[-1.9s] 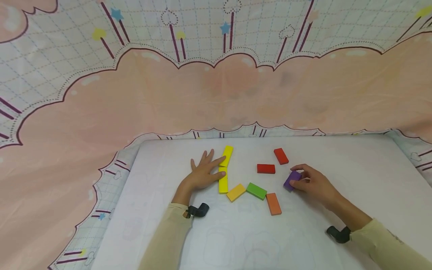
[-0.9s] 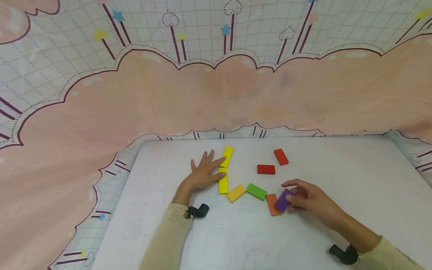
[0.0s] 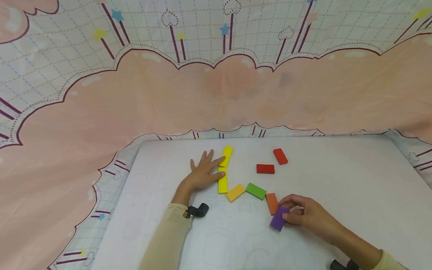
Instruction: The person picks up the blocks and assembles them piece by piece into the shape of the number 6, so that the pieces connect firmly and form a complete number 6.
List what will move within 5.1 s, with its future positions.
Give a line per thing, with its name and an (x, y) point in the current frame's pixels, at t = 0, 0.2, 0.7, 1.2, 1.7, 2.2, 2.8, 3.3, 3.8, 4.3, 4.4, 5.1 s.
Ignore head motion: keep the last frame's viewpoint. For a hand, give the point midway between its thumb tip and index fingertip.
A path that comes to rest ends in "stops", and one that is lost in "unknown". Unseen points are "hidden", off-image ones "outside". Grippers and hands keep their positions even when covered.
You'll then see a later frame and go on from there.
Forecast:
purple block: (279, 219) (279, 222) (277, 227) (276, 227) (276, 227) stops
right hand: (274, 211) (274, 215) (274, 220) (274, 223) (275, 223) (275, 225) (275, 225) (275, 225) (275, 224) (275, 225) (275, 225) (280, 190)

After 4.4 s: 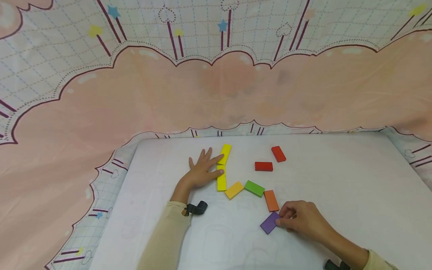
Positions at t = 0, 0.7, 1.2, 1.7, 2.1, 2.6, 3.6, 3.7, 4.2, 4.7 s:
red block: (279, 154) (279, 154) (279, 154) (279, 154) (278, 153) (281, 153) (280, 178) (277, 181) (268, 196) (261, 207)
right hand: (273, 222) (278, 187) (277, 166) (275, 155) (272, 152) (275, 153) (274, 171) (273, 174) (262, 188) (254, 201)

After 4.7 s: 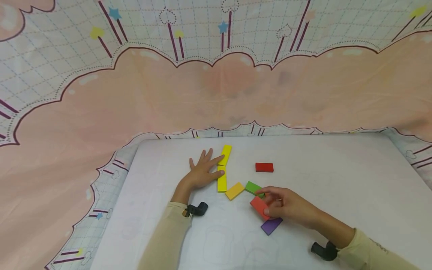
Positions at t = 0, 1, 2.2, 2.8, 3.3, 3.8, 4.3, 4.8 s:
red block: (261, 208) (250, 219) (242, 223) stops
right hand: (254, 201) (243, 213) (235, 218) (235, 217) (253, 212) (264, 224) (262, 228) (257, 228)

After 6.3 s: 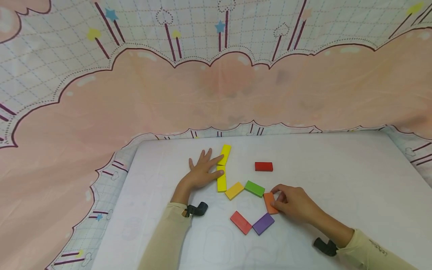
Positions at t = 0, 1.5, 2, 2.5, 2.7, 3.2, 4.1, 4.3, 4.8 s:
right hand: (267, 199) (255, 223) (237, 223) (233, 225) (232, 224) (242, 225) (263, 196) (268, 196) (268, 200)

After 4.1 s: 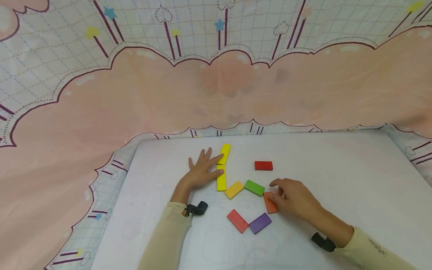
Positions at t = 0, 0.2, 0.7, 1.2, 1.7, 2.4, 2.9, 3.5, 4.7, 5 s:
red block: (263, 166) (263, 166) (263, 166) (263, 166) (263, 166) (263, 166) (260, 170) (236, 190) (223, 205) (222, 205)
right hand: (263, 195) (268, 195) (268, 200) (266, 202) (267, 181) (264, 167) (256, 172) (229, 189) (217, 204) (216, 205)

